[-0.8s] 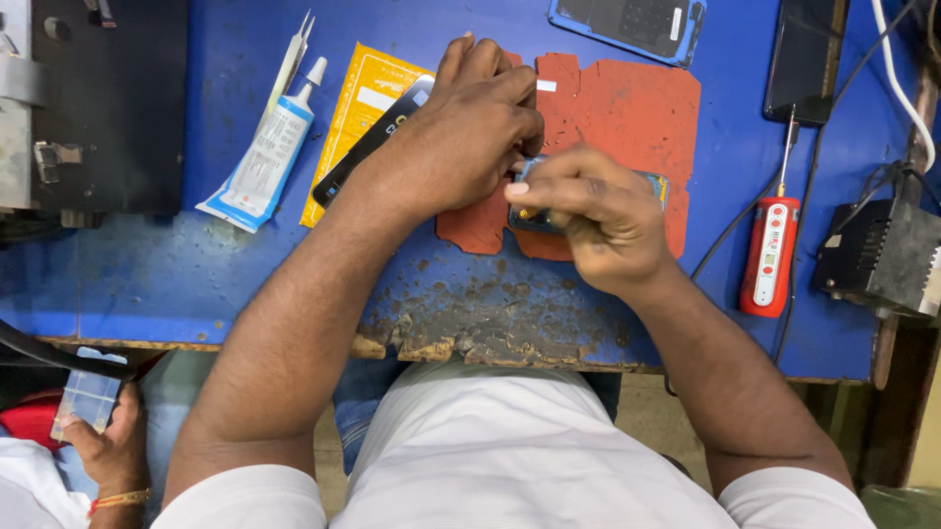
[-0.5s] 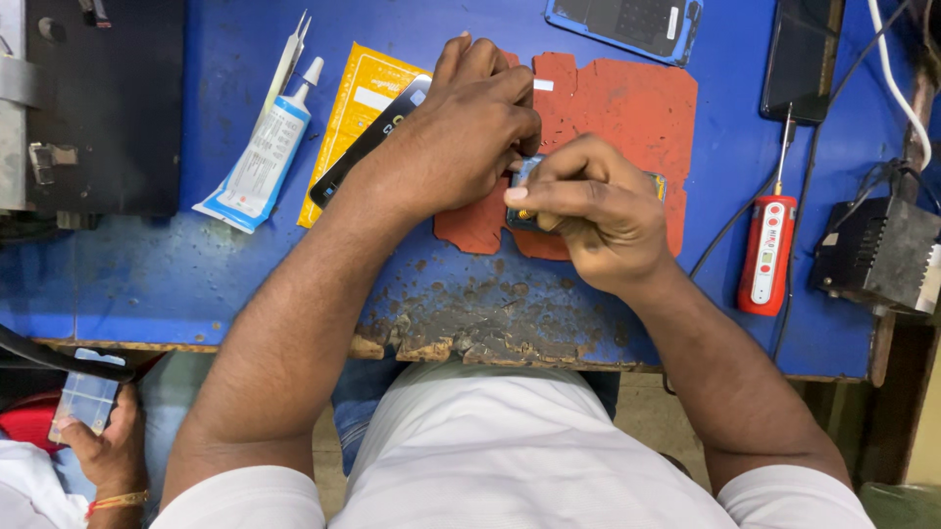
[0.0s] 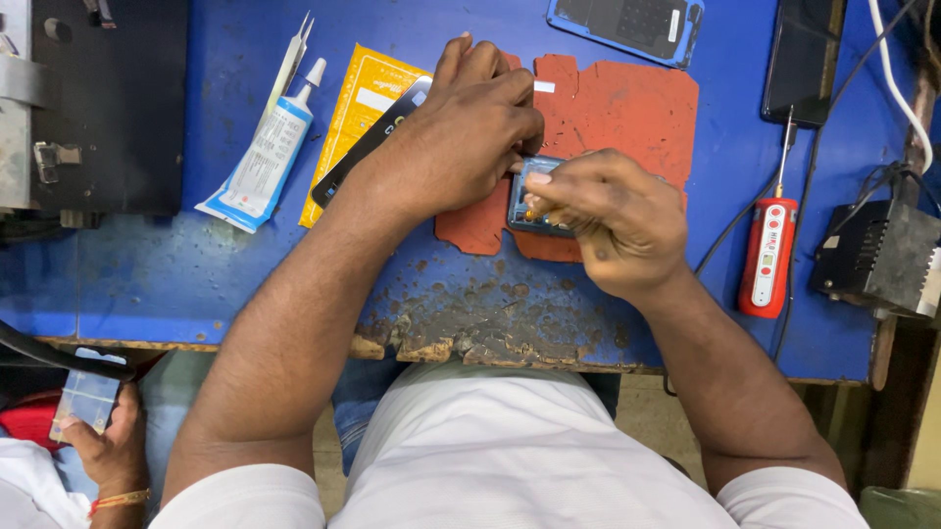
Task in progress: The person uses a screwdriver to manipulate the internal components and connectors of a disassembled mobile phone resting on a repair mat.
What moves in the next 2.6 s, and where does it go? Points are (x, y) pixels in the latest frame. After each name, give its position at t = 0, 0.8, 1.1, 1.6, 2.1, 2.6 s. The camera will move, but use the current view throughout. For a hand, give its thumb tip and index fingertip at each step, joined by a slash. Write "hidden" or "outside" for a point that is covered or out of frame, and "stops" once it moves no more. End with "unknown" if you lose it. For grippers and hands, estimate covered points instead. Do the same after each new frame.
small orange precision screwdriver: (531, 204) (579, 174) (576, 178) (575, 177) (683, 94) (636, 116)
left hand: (517, 164)/(525, 144) (517, 221)/(517, 207) (515, 218)/(516, 203) (522, 215)/(531, 187) (530, 123)/(524, 106) (521, 241)/(565, 149)
right hand: (556, 200)/(539, 183) (593, 162)/(587, 134) (589, 163)/(584, 134) (590, 163)/(580, 138) (677, 108)/(677, 67) (641, 134)/(630, 91)

